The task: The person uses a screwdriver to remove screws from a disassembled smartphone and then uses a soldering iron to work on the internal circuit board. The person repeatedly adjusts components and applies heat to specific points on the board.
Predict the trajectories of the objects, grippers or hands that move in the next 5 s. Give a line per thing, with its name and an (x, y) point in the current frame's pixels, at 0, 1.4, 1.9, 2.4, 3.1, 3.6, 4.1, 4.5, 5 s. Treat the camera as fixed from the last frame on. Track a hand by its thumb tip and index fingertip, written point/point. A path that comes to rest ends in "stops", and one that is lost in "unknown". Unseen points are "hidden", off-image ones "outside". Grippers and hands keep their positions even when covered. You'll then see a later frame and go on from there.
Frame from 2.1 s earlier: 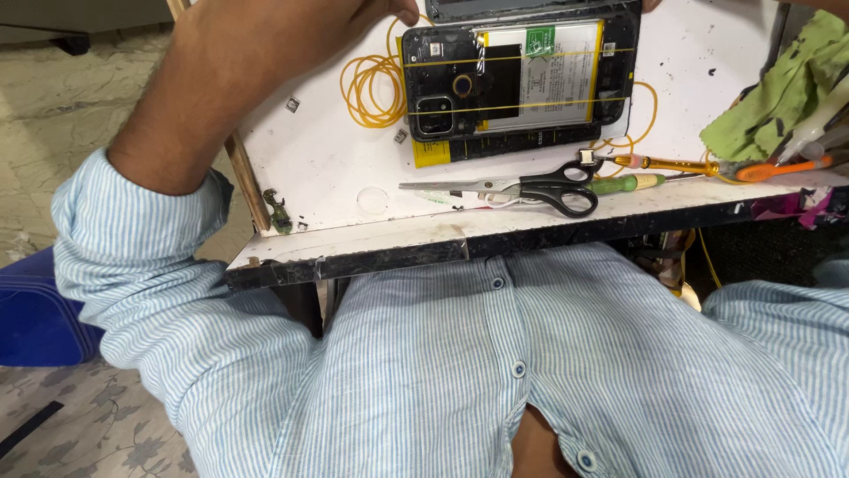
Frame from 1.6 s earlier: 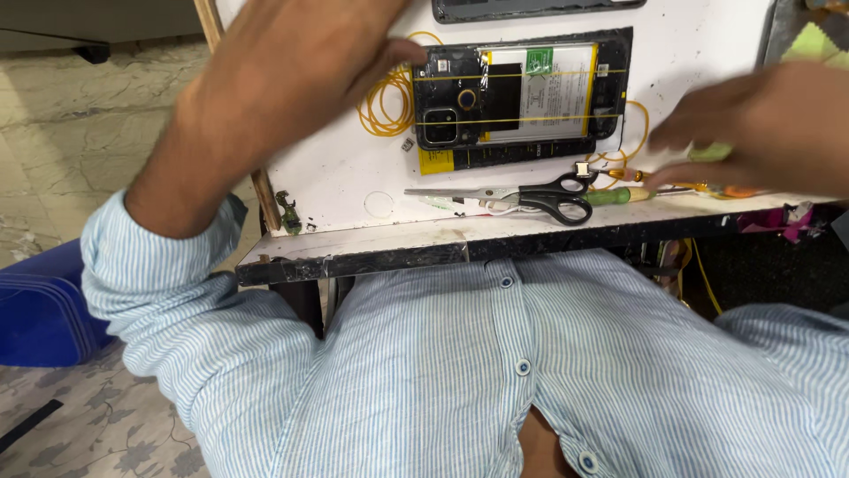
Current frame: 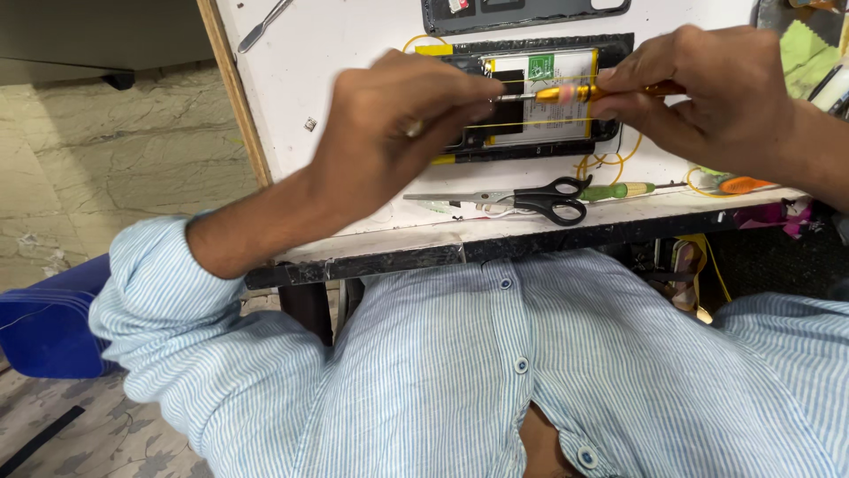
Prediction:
gold precision screwdriver: (597, 92) hidden hidden (608, 16) (543, 32) (501, 43) (504, 41) (517, 34) (533, 25)
left hand: (481, 111)/(486, 84) (458, 14)/(476, 7) (495, 19)/(487, 12) (477, 26)/(473, 37) (482, 57)/(476, 45) (476, 56)/(471, 46) (478, 82)/(468, 39) (475, 151)/(465, 34) (477, 146)/(469, 71)

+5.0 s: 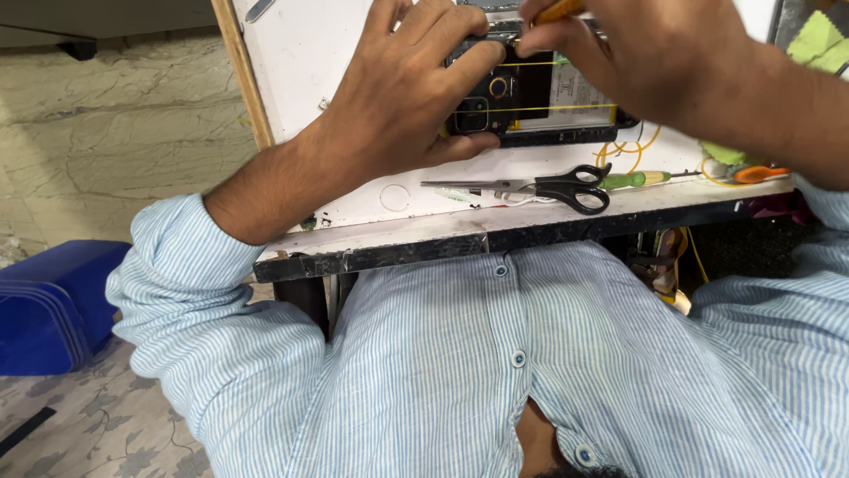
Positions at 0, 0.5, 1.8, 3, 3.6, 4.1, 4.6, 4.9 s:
gold precision screwdriver: (557, 11) hidden hidden outside outside outside outside outside
opened black smartphone with rubber bands: (531, 86) (534, 87) (542, 120) (558, 95) (559, 94) (553, 99) stops
left hand: (486, 136)/(484, 57) (489, 136)/(484, 54) (489, 166)/(485, 78) (486, 166)/(488, 73) (487, 170)/(486, 61) outside outside outside

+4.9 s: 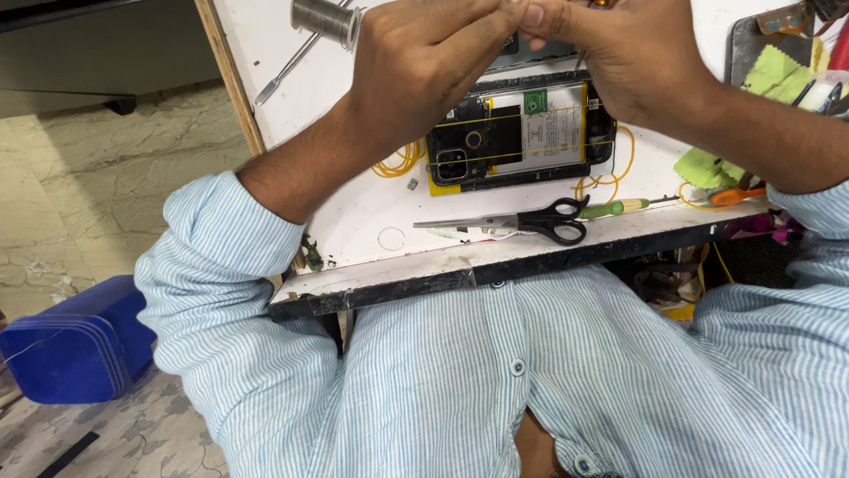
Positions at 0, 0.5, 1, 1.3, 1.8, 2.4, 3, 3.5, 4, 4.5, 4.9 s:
opened black smartphone with rubber bands: (521, 131) (521, 131) (521, 131) (521, 131) (521, 131) (521, 131) (515, 152) (522, 158) (522, 157) (517, 154) (503, 153)
left hand: (509, 28)/(519, 9) (502, 29)/(512, 14) (505, 14)/(504, 1) (499, 11)/(493, 1) (501, 10)/outside (482, 115)/(484, 99) (461, 157)/(488, 127) (463, 158)/(469, 140) (469, 154)/(484, 115) (484, 195)/(474, 77) (482, 194)/(470, 77)
right hand: (534, 16)/(534, 21) outside/(588, 4) outside/(670, 8) outside/(669, 27) outside/(668, 22) (533, 65)/(536, 73) (507, 121)/(497, 116) (509, 142)/(496, 129) (500, 149)/(504, 115) (503, 137)/(509, 108) (501, 154)/(512, 125)

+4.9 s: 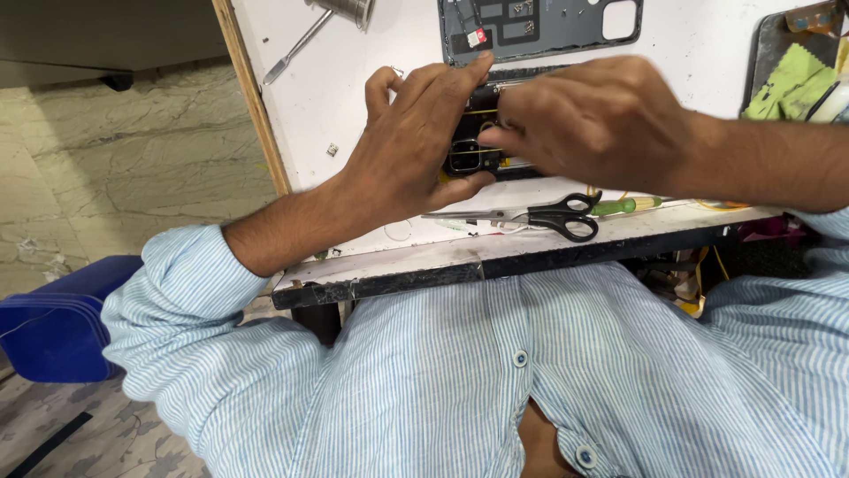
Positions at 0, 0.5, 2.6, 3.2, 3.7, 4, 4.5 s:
gold precision screwdriver: hidden hidden outside outside (677, 5) (497, 73) (462, 67)
opened black smartphone with rubber bands: (511, 143) (541, 103) (514, 120) stops
left hand: (485, 186)/(478, 64) (483, 191)/(475, 61) outside (535, 5)/outside (527, 49)/(529, 32) (461, 82)/(456, 73) (421, 96)/(431, 89)
right hand: (508, 145)/(520, 115) (504, 149)/(507, 131) outside outside (598, 29)/(616, 4) (514, 62)/(513, 59) (461, 74)/(457, 67)

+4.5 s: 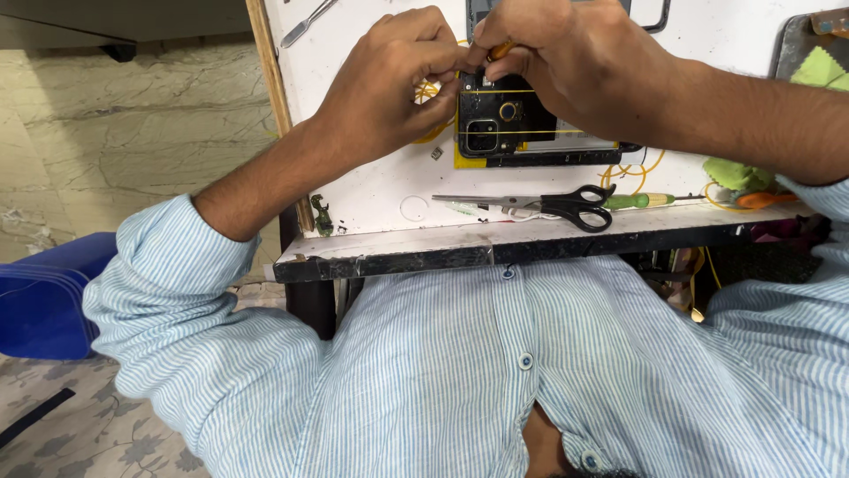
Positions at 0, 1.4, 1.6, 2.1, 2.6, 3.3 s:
gold precision screwdriver: (500, 52) hidden (521, 37) (529, 35) (510, 62) (513, 59)
left hand: (450, 80)/(462, 74) (476, 165)/(478, 49) (477, 164)/(482, 50) (480, 168)/(484, 51) (479, 169)/(483, 52) (479, 170)/(474, 52)
right hand: (498, 59)/(496, 51) (494, 69)/(514, 41) (504, 69)/(528, 38) (507, 73)/(529, 30) (494, 78)/(522, 52) (496, 80)/(519, 42)

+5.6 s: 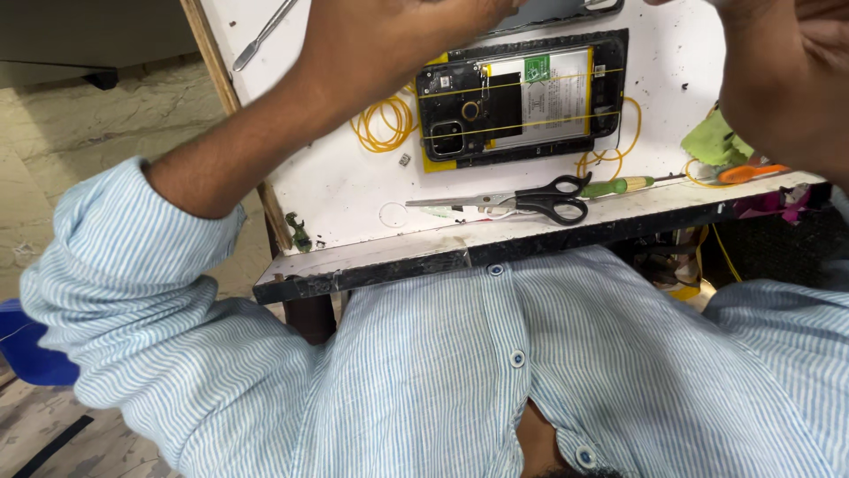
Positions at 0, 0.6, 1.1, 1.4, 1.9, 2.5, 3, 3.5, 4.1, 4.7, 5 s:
gold precision screwdriver: hidden hidden hidden (547, 46) (547, 62) (530, 86) (518, 103) (508, 99) hidden hidden hidden
opened black smartphone with rubber bands: (520, 101) (520, 101) (520, 101) (520, 101) (522, 111) (520, 96) (522, 94) (515, 89) (505, 90) (514, 79) (500, 83)
left hand: (491, 9)/(490, 9) (497, 21)/(504, 34) (497, 41)/(478, 55) (485, 102)/(480, 95) (486, 154)/(487, 122) (485, 158)/(486, 122) (452, 139)/(462, 78) (464, 154)/(474, 64) (468, 169)/(468, 59) (468, 170)/(472, 66) (471, 167)/(476, 67)
right hand: (710, 87)/(708, 66) (706, 87)/(695, 70) (685, 67)/(664, 53) (540, 68)/(537, 70) (516, 94)/(515, 82) (514, 116)/(519, 102) (542, 119)/(578, 99) (543, 108)/(566, 90) (544, 105)/(558, 88) (568, 106)/(558, 85) (580, 101)/(560, 85)

